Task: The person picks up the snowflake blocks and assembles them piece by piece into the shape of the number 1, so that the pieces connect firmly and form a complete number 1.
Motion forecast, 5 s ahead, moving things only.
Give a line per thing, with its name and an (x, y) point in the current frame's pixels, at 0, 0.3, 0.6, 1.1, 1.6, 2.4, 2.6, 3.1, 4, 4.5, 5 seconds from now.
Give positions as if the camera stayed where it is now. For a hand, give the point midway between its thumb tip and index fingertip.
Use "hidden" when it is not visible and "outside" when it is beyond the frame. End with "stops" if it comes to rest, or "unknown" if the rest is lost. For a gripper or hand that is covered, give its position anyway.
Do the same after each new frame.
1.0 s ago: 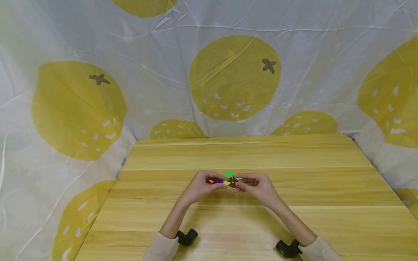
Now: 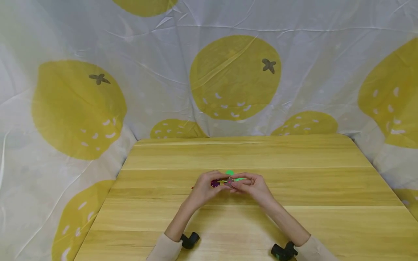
multicolored snowflake block chain: (215, 183) (211, 183) (208, 183) (207, 183) (207, 182) (204, 182) (204, 183) (204, 183) (208, 184) stops
brown snowflake block: (229, 182) (224, 180) (221, 181) (220, 182) (221, 182) (218, 183) (219, 183) (218, 183) (222, 184) stops
green snowflake block: (239, 180) (239, 180) (239, 180) (239, 180) (240, 180) (244, 183) (243, 183) (237, 185) (231, 184) stops
left hand: (226, 184) (221, 182) (220, 183) (218, 184) (219, 184) (217, 185) (217, 186) (218, 186) (221, 187) stops
right hand: (228, 181) (235, 177) (240, 176) (237, 179) (236, 182) (239, 184) (238, 184) (233, 185) (228, 184) (226, 186) (225, 187)

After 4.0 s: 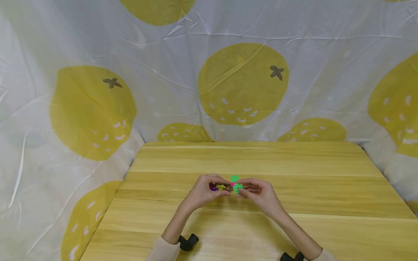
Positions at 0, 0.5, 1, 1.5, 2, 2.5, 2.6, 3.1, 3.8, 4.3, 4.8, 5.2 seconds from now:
brown snowflake block: (228, 188) (228, 189) (228, 189) (228, 189) (228, 187) (227, 185) (227, 185) (226, 186) (221, 186) (214, 186) stops
green snowflake block: (237, 188) (236, 189) (236, 189) (235, 189) (234, 187) (235, 185) (235, 186) (234, 185) (228, 188) (221, 187) stops
left hand: (227, 191) (227, 192) (227, 192) (228, 192) (228, 190) (227, 189) (227, 189) (226, 189) (226, 190) (218, 189) stops

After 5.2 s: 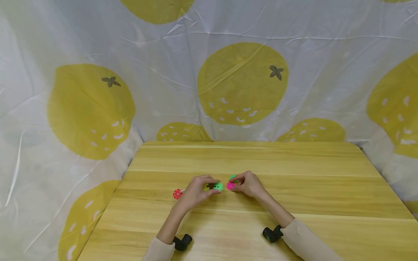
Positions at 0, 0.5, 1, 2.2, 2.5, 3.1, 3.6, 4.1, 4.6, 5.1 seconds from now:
pink snowflake block: (231, 186) (236, 184) (238, 185) (233, 189) (233, 188) (230, 187) (231, 187) (230, 188) (226, 185) (218, 184)
left hand: (216, 188) (216, 189) (218, 188) (224, 191) (225, 190) (221, 190) (222, 190) (223, 188) (223, 185) (215, 186)
right hand: (226, 187) (232, 184) (234, 183) (229, 190) (230, 189) (227, 186) (228, 187) (228, 186) (226, 182) (234, 176)

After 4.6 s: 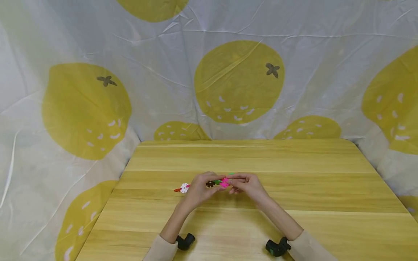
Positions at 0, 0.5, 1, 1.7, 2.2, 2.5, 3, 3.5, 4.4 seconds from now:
multicolored snowflake block chain: (206, 185) (200, 185) (199, 185) (199, 186) (200, 187) (202, 187) (205, 188) (208, 187) (219, 187)
brown snowflake block: (210, 184) (203, 184) (203, 185) (202, 186) (203, 186) (206, 187) (208, 188) (211, 187) (220, 188)
green snowflake block: (217, 183) (209, 182) (209, 183) (209, 185) (210, 185) (212, 186) (216, 187) (218, 187) (226, 185)
pink snowflake block: (224, 183) (216, 182) (216, 183) (216, 185) (217, 186) (220, 187) (223, 188) (226, 189) (233, 182)
green snowflake block: (232, 176) (232, 176) (232, 176) (234, 181) (235, 186) (234, 188) (231, 189) (232, 188) (239, 180)
right hand: (224, 180) (231, 175) (228, 178) (230, 182) (232, 185) (230, 186) (229, 188) (229, 189) (237, 179)

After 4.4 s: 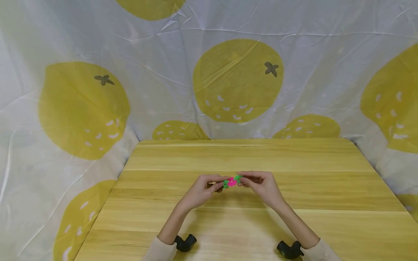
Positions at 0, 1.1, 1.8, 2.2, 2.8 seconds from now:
multicolored snowflake block chain: (217, 186) (224, 192) (232, 191) (235, 190) (237, 190)
brown snowflake block: (219, 188) (228, 184) (233, 181) stops
green snowflake block: (225, 184) (230, 177) (233, 175) stops
pink snowflake block: (232, 181) (234, 171) stops
green snowflake block: (238, 179) (238, 165) (236, 160) stops
left hand: (223, 183) (227, 176) (228, 179) stops
right hand: (236, 178) (228, 184) (233, 181) stops

